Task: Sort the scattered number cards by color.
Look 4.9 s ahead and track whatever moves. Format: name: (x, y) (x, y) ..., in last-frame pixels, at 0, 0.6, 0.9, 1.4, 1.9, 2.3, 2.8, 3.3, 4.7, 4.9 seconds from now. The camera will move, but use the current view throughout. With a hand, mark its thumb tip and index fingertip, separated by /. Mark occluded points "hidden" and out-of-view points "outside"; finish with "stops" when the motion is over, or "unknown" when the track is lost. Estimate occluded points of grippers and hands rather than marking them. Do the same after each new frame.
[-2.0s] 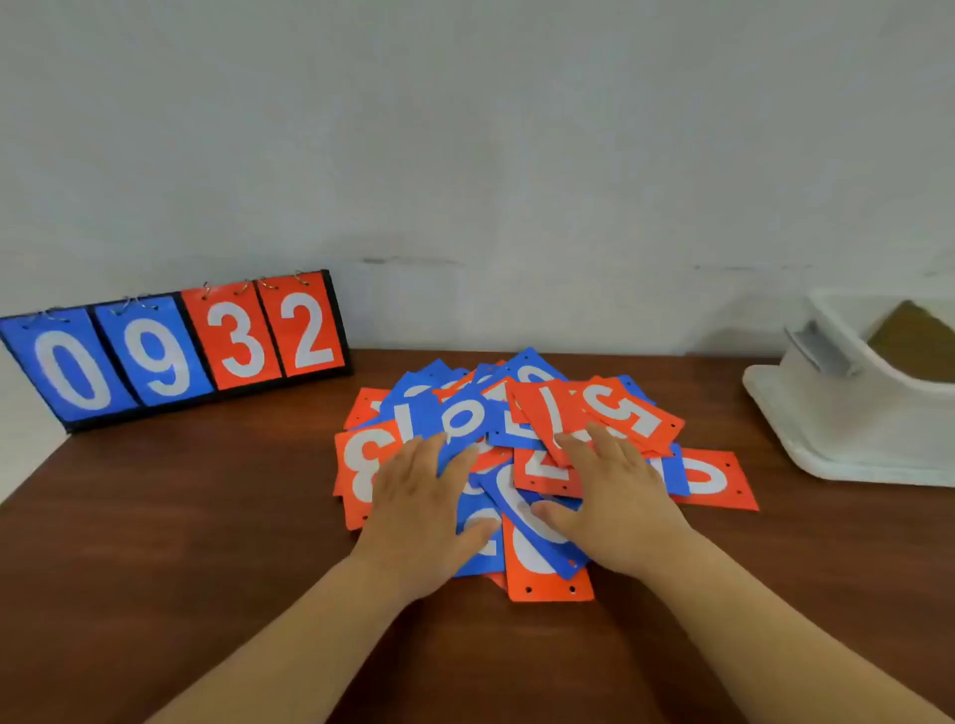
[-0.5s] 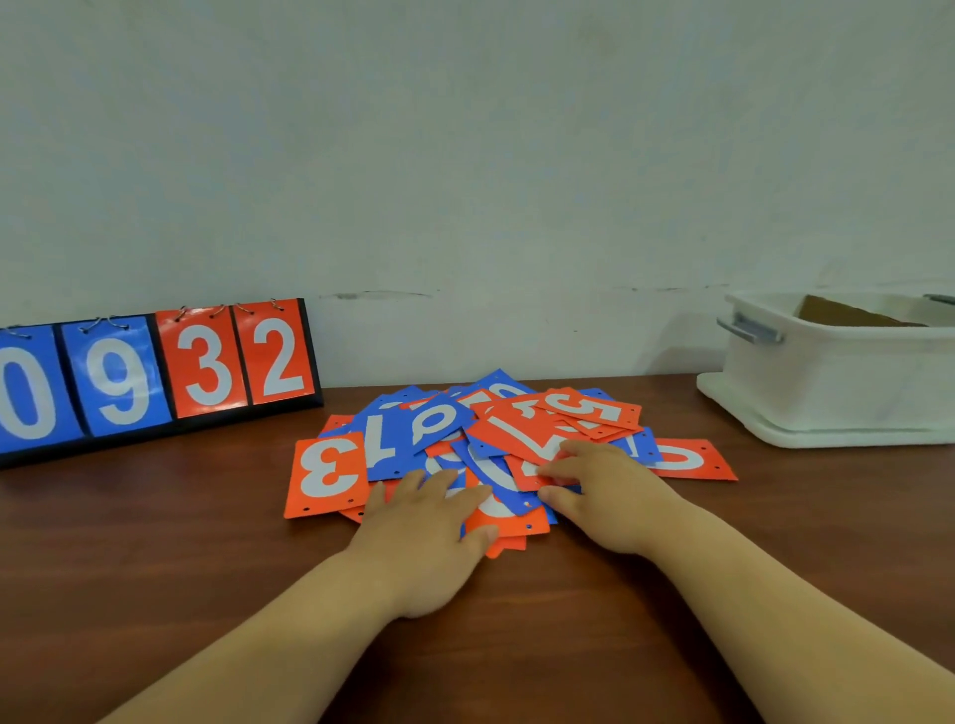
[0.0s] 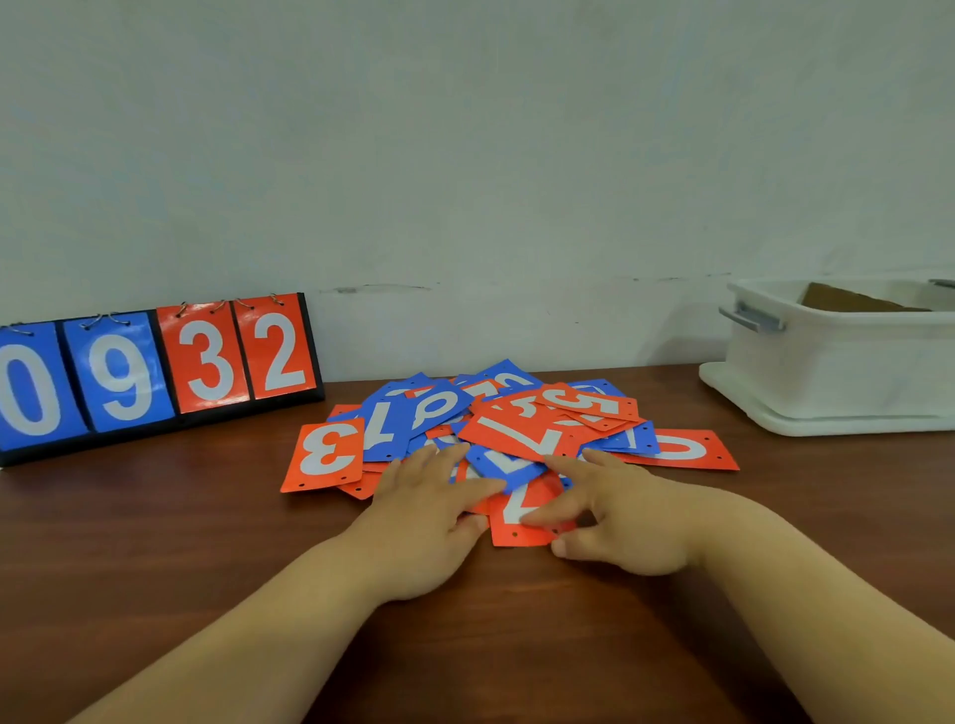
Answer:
red 7 card: (522, 514) (522, 501) (529, 506) (554, 513) (526, 557) (414, 453) (405, 462) (376, 435) (487, 415) (498, 432)
red 7 card: (525, 433) (525, 433) (525, 433) (525, 433) (525, 433) (486, 447) (492, 490) (517, 464) (504, 467) (517, 467)
left hand: (486, 513)/(503, 469) (500, 535)/(474, 481) (500, 535)/(497, 478) (507, 501)/(514, 469) (497, 562)/(531, 528) (398, 463)/(414, 416) (389, 462)/(387, 413) (362, 450)/(365, 399) (474, 470)/(473, 455) (474, 474)/(480, 462)
right hand: (551, 542)/(519, 510) (539, 526)/(538, 507) (532, 526)/(561, 496) (591, 498)/(561, 476) (531, 480)/(532, 442) (515, 486)/(513, 438) (495, 508)/(503, 482) (556, 481)/(526, 453) (544, 441)/(538, 431) (541, 448)/(532, 442)

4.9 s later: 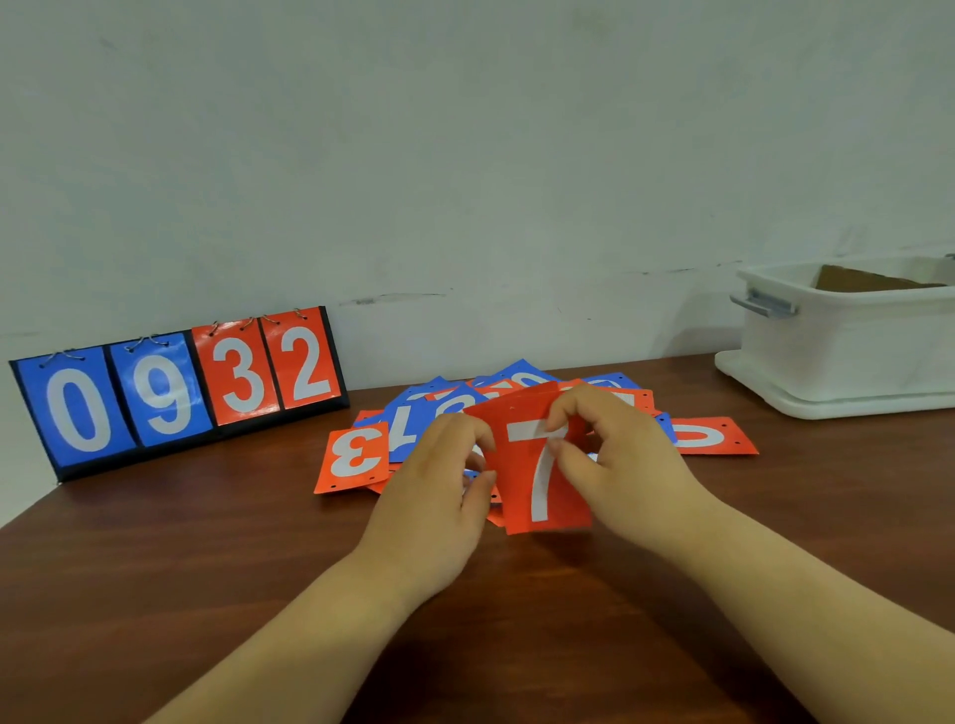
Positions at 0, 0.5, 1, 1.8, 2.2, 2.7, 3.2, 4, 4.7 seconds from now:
red 7 card: (515, 425) (542, 457) (880, 573) outside outside stops
red 7 card: (537, 463) (557, 477) (811, 559) (861, 589) (936, 588) stops
red 3 card: (354, 457) (354, 457) (354, 457) (354, 457) (354, 457) (355, 476) (382, 487) (353, 424) (496, 480)
blue 5 card: (463, 453) (463, 453) (463, 453) (463, 453) (463, 453) (462, 461) (490, 495) (464, 501) (460, 597)
left hand: (495, 466)/(499, 454) (538, 498)/(546, 468) (623, 593)/(606, 546) (647, 640)/(618, 592) (492, 532)/(455, 475) (405, 533)/(372, 477) (408, 524)/(390, 488) (326, 470)/(341, 436) (448, 559)/(462, 526)
right hand: (557, 440)/(548, 433) (586, 462)/(555, 435) outside/(896, 569) outside (617, 520)/(609, 470) (454, 505)/(459, 474) (484, 529)/(497, 488) (502, 513)/(481, 492) (505, 478)/(489, 440)

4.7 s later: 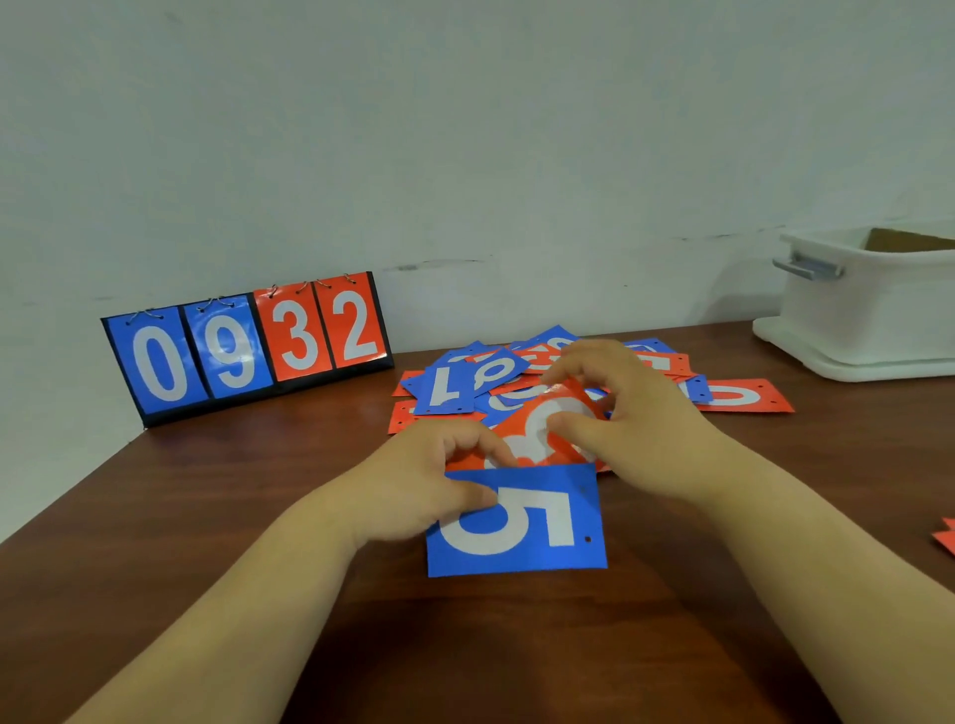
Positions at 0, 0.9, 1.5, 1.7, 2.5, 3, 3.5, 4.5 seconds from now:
red 3 card: (540, 428) (478, 515) (352, 631) (362, 647) stops
blue 5 card: (515, 519) (358, 422) (187, 588) (238, 593) (648, 544) (629, 543) stops
blue 0 card: (540, 423) (540, 423) (540, 423) (540, 423) (540, 423) (540, 423) (519, 442) (458, 429)
left hand: (502, 489)/(515, 460) (343, 422)/(349, 397) (206, 571)/(211, 531) (268, 564)/(264, 531) (423, 590)/(437, 571) (457, 537)/(462, 518) (465, 458)/(458, 424) (416, 430)/(422, 404)
right hand: (554, 419)/(540, 384) (501, 518)/(489, 528) outside/(318, 695) (358, 587)/(362, 555) (673, 492)/(642, 445) (628, 471)/(630, 422) (537, 456)/(539, 427) (559, 446)/(581, 412)

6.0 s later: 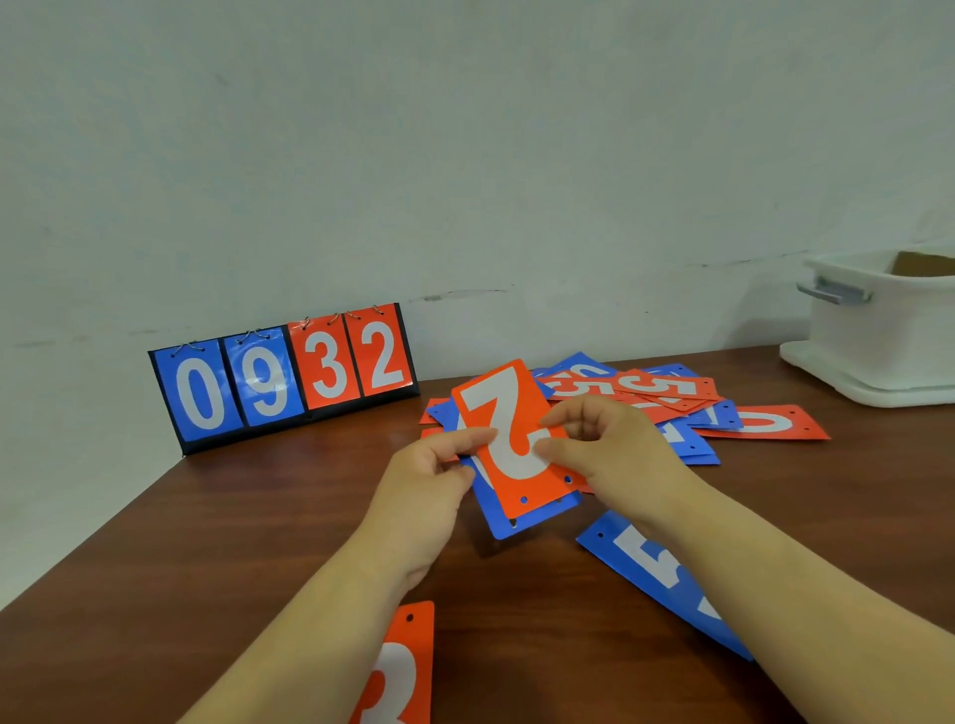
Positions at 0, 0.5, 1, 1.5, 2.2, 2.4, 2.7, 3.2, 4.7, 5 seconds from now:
blue 0 card: (507, 500) (523, 492) (552, 401) (531, 446) (503, 433) (550, 502) (528, 497) (538, 456) (220, 532) (161, 542)
red 2 card: (512, 437) (510, 436) (481, 479) (495, 522) (439, 420) (520, 429) (518, 420) (566, 391) (379, 563) (368, 573)
left hand: (469, 463)/(494, 430) (498, 464)/(491, 436) (454, 445)/(446, 419) (481, 458)/(506, 446) (476, 448)/(479, 439) (497, 482)/(511, 463) (480, 443)/(469, 416) (447, 438)/(431, 408) (232, 546)/(241, 517) (192, 561)/(185, 542)
right hand: (538, 438)/(538, 422) (531, 438)/(538, 420) (584, 405)/(589, 385) (549, 446)/(554, 417) (544, 408)/(573, 406) (558, 405)/(582, 385) (542, 451)/(531, 437) (570, 409)/(573, 392) (388, 539)/(356, 515) (365, 563)/(347, 524)

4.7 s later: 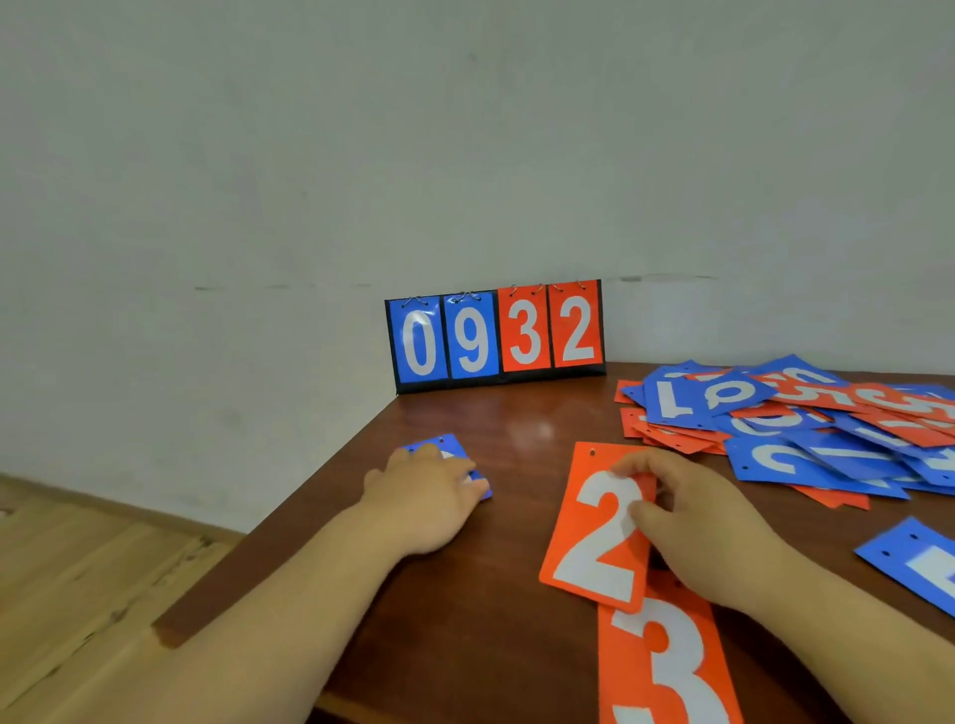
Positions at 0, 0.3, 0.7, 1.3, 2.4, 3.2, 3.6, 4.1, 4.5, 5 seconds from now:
red 3 card: (664, 657) (664, 657) (679, 668) (764, 700) (746, 641) stops
blue 0 card: (445, 464) (403, 461) (394, 464) stops
red 2 card: (600, 524) (589, 531) (562, 565) (596, 642) (611, 615) stops
blue 7 card: (851, 457) (851, 457) (851, 457) (851, 457) (842, 450) (778, 438) (684, 430) (691, 425) (678, 393) (532, 400)
blue 2 card: (783, 460) (783, 460) (783, 460) (783, 460) (783, 460) (781, 461) (779, 462) (789, 467) (817, 389) (686, 404)
left hand: (476, 477)/(471, 454) (449, 482)/(432, 465) (575, 607)/(574, 542) (642, 715)/(639, 621) (807, 483)/(780, 436) (746, 454)/(750, 433) (651, 438)/(669, 415) (669, 426)/(667, 392) (661, 404)/(657, 371) (508, 416)/(505, 381)
right hand: (637, 502)/(610, 473) (616, 519)/(603, 479) (634, 619)/(615, 519) (741, 660)/(734, 591) (847, 480)/(840, 425) (827, 447)/(796, 410) (820, 481)/(804, 432) (823, 498)/(812, 439) (882, 381)/(843, 374) (720, 427)/(699, 394)

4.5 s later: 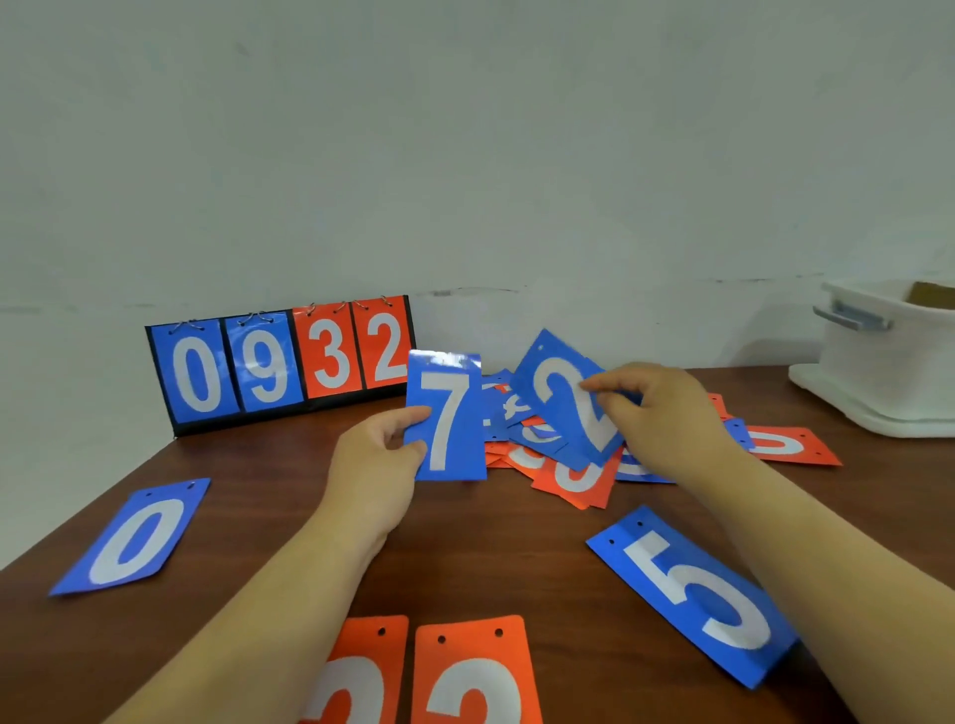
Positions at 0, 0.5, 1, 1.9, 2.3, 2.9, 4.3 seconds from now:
blue 5 card: (694, 594) (694, 594) (694, 594) (694, 594) (706, 575) (689, 537) (665, 545)
blue 7 card: (445, 415) (275, 442) (232, 522) (711, 458) outside (936, 513) (944, 518)
blue 2 card: (569, 399) (439, 431) (377, 535) (404, 548) stops
left hand: (426, 429)/(425, 394) (241, 466)/(242, 424) (187, 546)/(194, 498) (663, 510)/(669, 459) (778, 625)/(729, 566) (732, 581)/(720, 539) (579, 490)/(532, 459)
right hand: (608, 390)/(581, 385) (463, 452)/(447, 419) (372, 548)/(386, 528) (737, 468)/(718, 438) outside outside/(926, 484) (691, 473)/(734, 462)

